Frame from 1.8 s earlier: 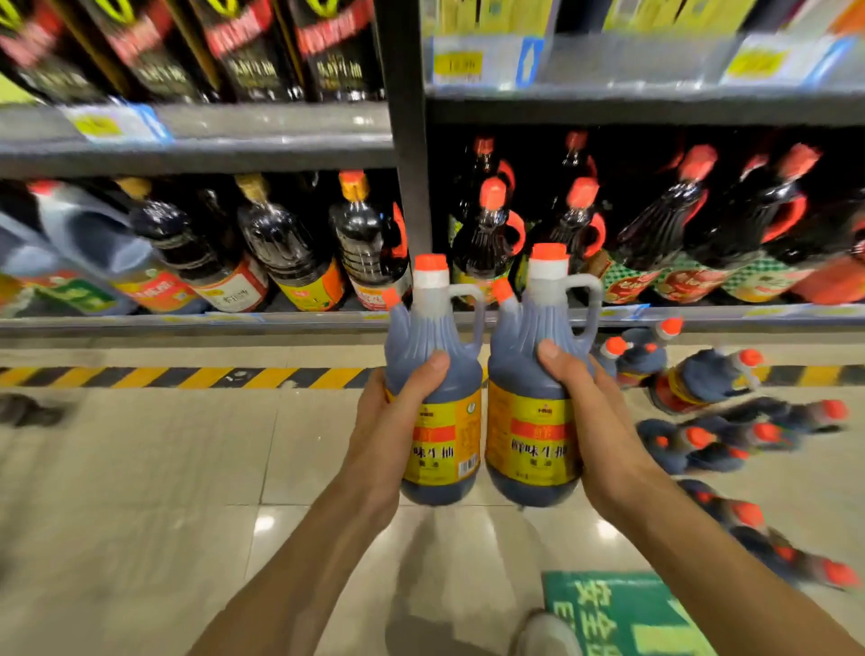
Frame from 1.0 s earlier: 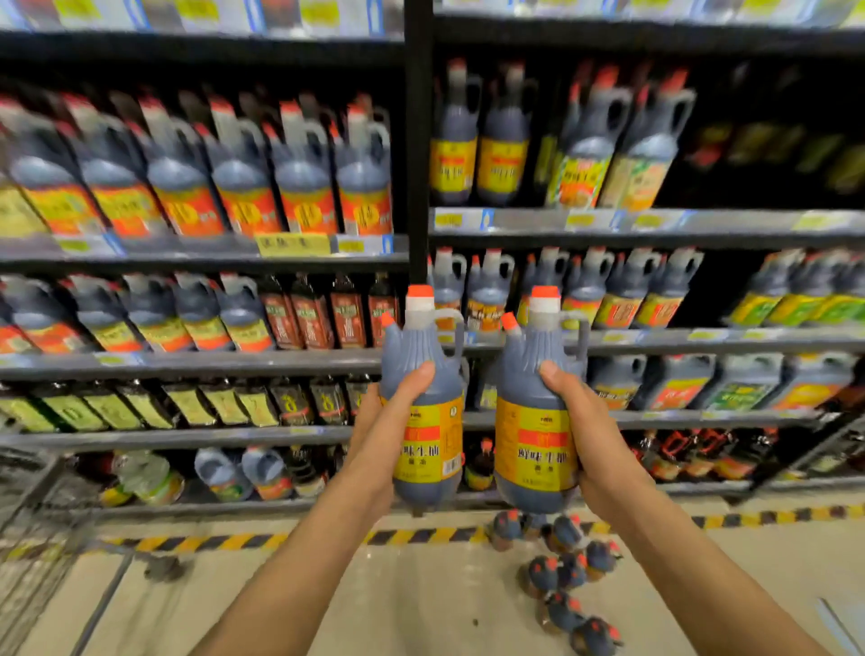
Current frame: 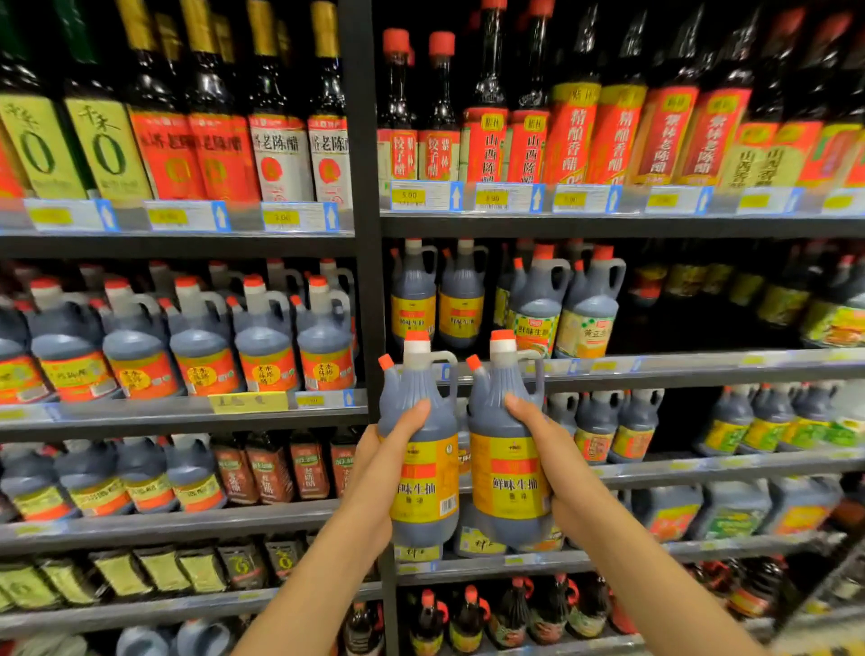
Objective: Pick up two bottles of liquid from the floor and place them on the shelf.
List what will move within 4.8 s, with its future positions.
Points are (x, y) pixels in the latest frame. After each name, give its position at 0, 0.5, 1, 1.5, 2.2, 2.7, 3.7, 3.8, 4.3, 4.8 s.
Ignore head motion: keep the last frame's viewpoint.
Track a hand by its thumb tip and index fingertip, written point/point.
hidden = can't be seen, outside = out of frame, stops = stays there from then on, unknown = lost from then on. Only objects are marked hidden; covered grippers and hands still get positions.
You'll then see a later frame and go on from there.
yellow-label soy sauce jug: (420, 453) (442, 368) (434, 327) (432, 310) (422, 315) stops
yellow-label soy sauce jug: (508, 450) (505, 361) (493, 319) (489, 309) (474, 310) stops
left hand: (430, 408)/(421, 405) (449, 327)/(439, 331) (439, 289)/(421, 298) (436, 270)/(421, 282) (434, 291)/(408, 306) (435, 295)/(391, 303) (442, 322)/(393, 300) stops
right hand: (498, 403)/(486, 409) (493, 319)/(478, 330) (487, 279)/(471, 297) (482, 267)/(482, 289) (465, 295)/(474, 290) (466, 297)/(463, 304) (460, 325)/(483, 299) stops

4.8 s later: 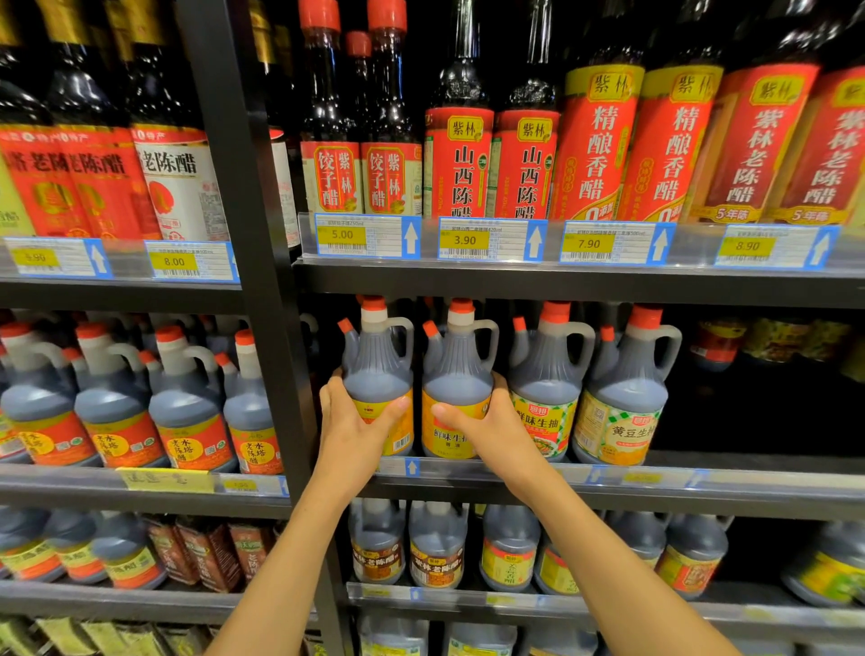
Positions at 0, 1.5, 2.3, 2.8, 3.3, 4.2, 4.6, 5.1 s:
yellow-label soy sauce jug: (378, 387) (381, 387) (383, 386) (397, 378) stops
left hand: (402, 398)/(352, 369) (402, 399)/(346, 369) (403, 399)/(344, 370) (402, 447)/(357, 386) outside/(430, 572) outside outside outside
right hand: (436, 408)/(472, 371) (446, 406)/(477, 366) (444, 409)/(476, 373) (462, 457)/(506, 407) outside/(660, 646) outside outside outside

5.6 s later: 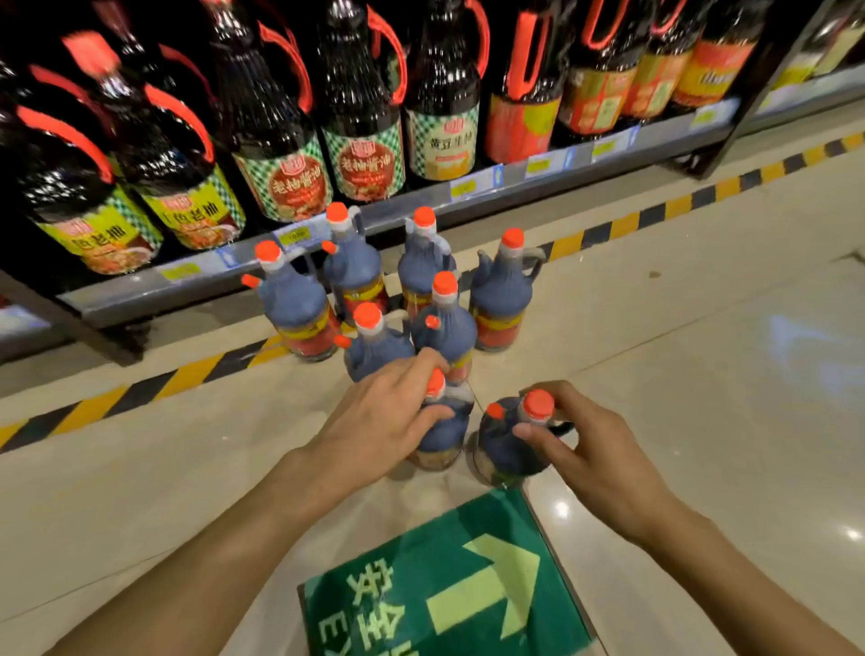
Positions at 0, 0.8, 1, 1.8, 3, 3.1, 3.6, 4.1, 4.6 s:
red-label dark soy sauce jug: (438, 422) (421, 503) (423, 493) (448, 406) hidden hidden hidden hidden hidden
red-label dark soy sauce jug: (514, 438) (514, 505) (514, 498) (517, 429) hidden hidden hidden hidden hidden
left hand: (447, 407)/(443, 373) (436, 515)/(410, 434) (438, 520)/(421, 448) (462, 414)/(453, 394) unknown
right hand: (516, 429)/(520, 402) (515, 512)/(523, 450) (520, 530)/(521, 449) (526, 387)/(506, 389) unknown

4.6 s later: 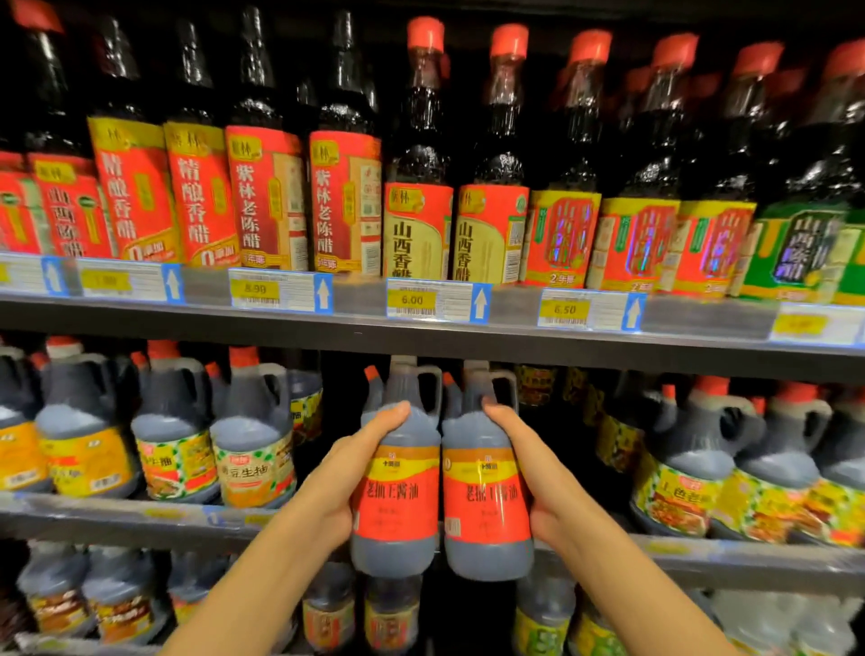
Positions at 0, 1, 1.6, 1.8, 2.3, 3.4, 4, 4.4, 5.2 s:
red-label dark soy sauce jug: (397, 480) (372, 442) (362, 442) (366, 438) (371, 428) (361, 399) stops
red-label dark soy sauce jug: (485, 483) (463, 444) (464, 436) (465, 432) (459, 426) (438, 395) stops
left hand: (412, 416)/(425, 438) (385, 416)/(374, 398) (393, 446)/(372, 413) (406, 461)/(364, 434) (399, 447)/(361, 423) (387, 415)/(355, 395) (384, 416)/(353, 396) (387, 418)/(347, 405) (385, 423)/(347, 415)
right hand: (473, 408)/(457, 432) (449, 402)/(448, 399) (443, 420)/(472, 409) (421, 460)/(472, 414) (409, 459)/(456, 415) (401, 420)/(439, 385) (398, 417)/(434, 384) (399, 423)/(442, 387) (406, 436)/(443, 399)

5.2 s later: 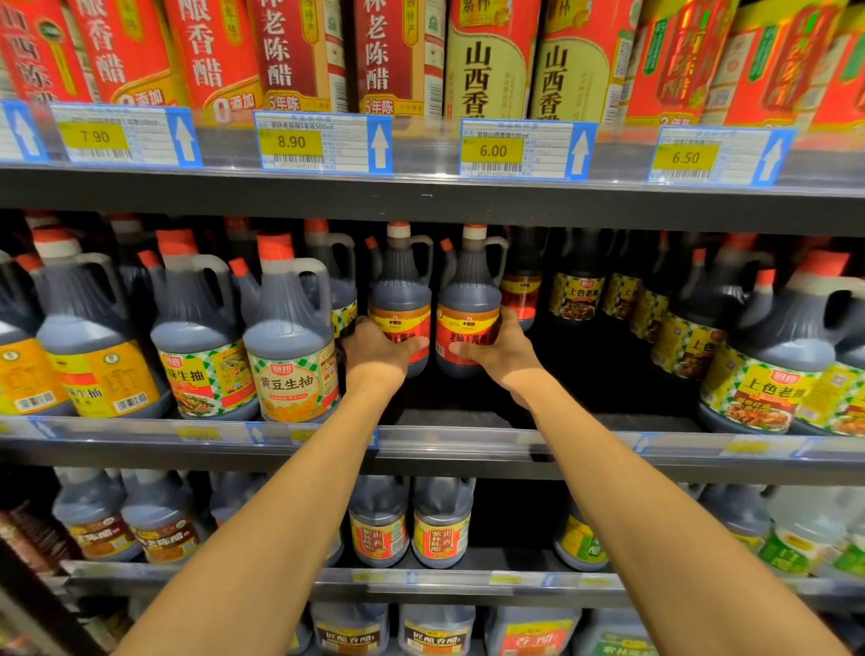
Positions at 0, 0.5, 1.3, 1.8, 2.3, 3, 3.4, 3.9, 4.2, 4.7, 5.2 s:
left hand: (428, 337)/(383, 331) (421, 340)/(376, 323) (348, 571)/(338, 465) outside outside outside outside outside outside outside outside
right hand: (450, 350)/(486, 312) (461, 350)/(495, 313) (446, 548)/(501, 468) outside outside outside outside outside outside outside outside

